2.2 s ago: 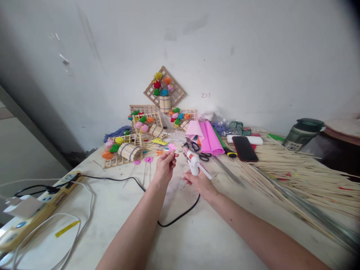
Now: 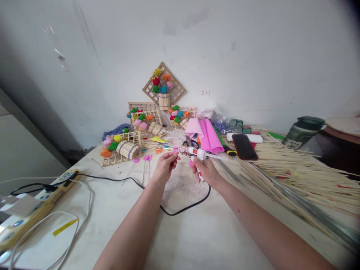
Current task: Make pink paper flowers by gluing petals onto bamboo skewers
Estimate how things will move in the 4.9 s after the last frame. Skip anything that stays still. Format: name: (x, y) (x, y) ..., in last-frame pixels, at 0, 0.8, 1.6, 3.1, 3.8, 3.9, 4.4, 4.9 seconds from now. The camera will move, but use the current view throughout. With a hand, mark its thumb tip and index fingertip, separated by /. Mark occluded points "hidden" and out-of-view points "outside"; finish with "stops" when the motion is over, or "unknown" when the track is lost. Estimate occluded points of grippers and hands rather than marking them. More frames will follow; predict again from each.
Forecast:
white hot glue gun: (196, 154) (198, 153) (184, 169) (200, 177) stops
pink paper flower on a bamboo skewer: (175, 151) (176, 151) (163, 145) (197, 160) (203, 168) (203, 168) (198, 160) (186, 152)
left hand: (178, 154)/(177, 156) (178, 154)/(177, 156) (167, 149)/(166, 149) (198, 166)/(196, 167) (204, 173)/(202, 176) (204, 173)/(202, 176) (199, 166)/(199, 166) (188, 157)/(188, 157)
right hand: (194, 158)/(194, 169) (194, 157)/(194, 168) (185, 174)/(188, 166) (197, 158)/(196, 158) (206, 148)/(206, 151) (206, 147)/(207, 151) (199, 155)/(198, 159) (196, 164)/(196, 169)

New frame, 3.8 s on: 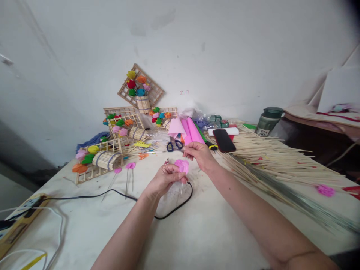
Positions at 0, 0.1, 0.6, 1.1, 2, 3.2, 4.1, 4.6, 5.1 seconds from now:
white hot glue gun: (175, 182) (175, 182) (175, 182) (175, 182) (175, 182) (175, 182) (175, 182) (166, 175) (174, 159)
pink paper flower on a bamboo skewer: (183, 169) (183, 169) (179, 162) (166, 155) (166, 155) (166, 155) (174, 158) (152, 151) (143, 151)
left hand: (184, 174)/(183, 177) (184, 174)/(183, 177) (179, 167)/(179, 168) (168, 160)/(169, 160) (170, 160)/(170, 160) (170, 159)/(171, 160) (175, 163)/(176, 165) (155, 155)/(155, 155) (147, 154)/(147, 154)
right hand: (184, 148)/(186, 151) (184, 148)/(187, 151) (179, 157)/(179, 160) (176, 166)/(178, 171) (172, 167)/(176, 173) (169, 170)/(172, 176) (179, 156)/(179, 160) (175, 183)/(170, 170) (180, 165)/(180, 160)

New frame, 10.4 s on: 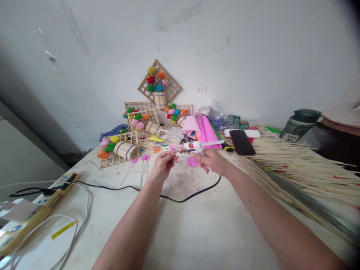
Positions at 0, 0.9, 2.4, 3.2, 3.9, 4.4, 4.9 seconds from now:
white hot glue gun: (196, 148) (198, 145) (182, 177) stops
small pink paper petal: hidden hidden hidden hidden hidden (203, 155) (186, 159)
right hand: (193, 155)/(198, 165) (194, 153)/(195, 156) unknown

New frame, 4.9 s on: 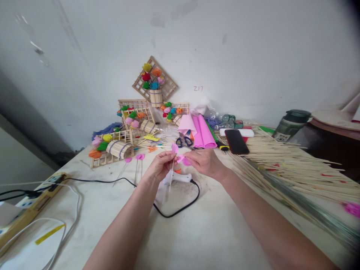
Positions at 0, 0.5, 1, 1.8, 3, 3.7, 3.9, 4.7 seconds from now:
pink paper flower on a bamboo skewer: (174, 150) (176, 150) (181, 152) (184, 155) (185, 156) stops
small pink paper petal: (181, 158) (183, 155) (188, 149) (187, 152) hidden hidden hidden hidden
left hand: (175, 155)/(175, 154) (178, 155)/(177, 154) (180, 158)/(180, 158) (183, 161)/(183, 160) (185, 162)/(186, 161) (188, 163)/(187, 165) stops
right hand: (189, 159)/(184, 158) (184, 154)/(185, 158) (190, 149)/(191, 150) (187, 151)/(188, 151) (186, 152)/(184, 151) (186, 151)/(184, 150) (185, 152)/(184, 154) (185, 152)/(186, 157)

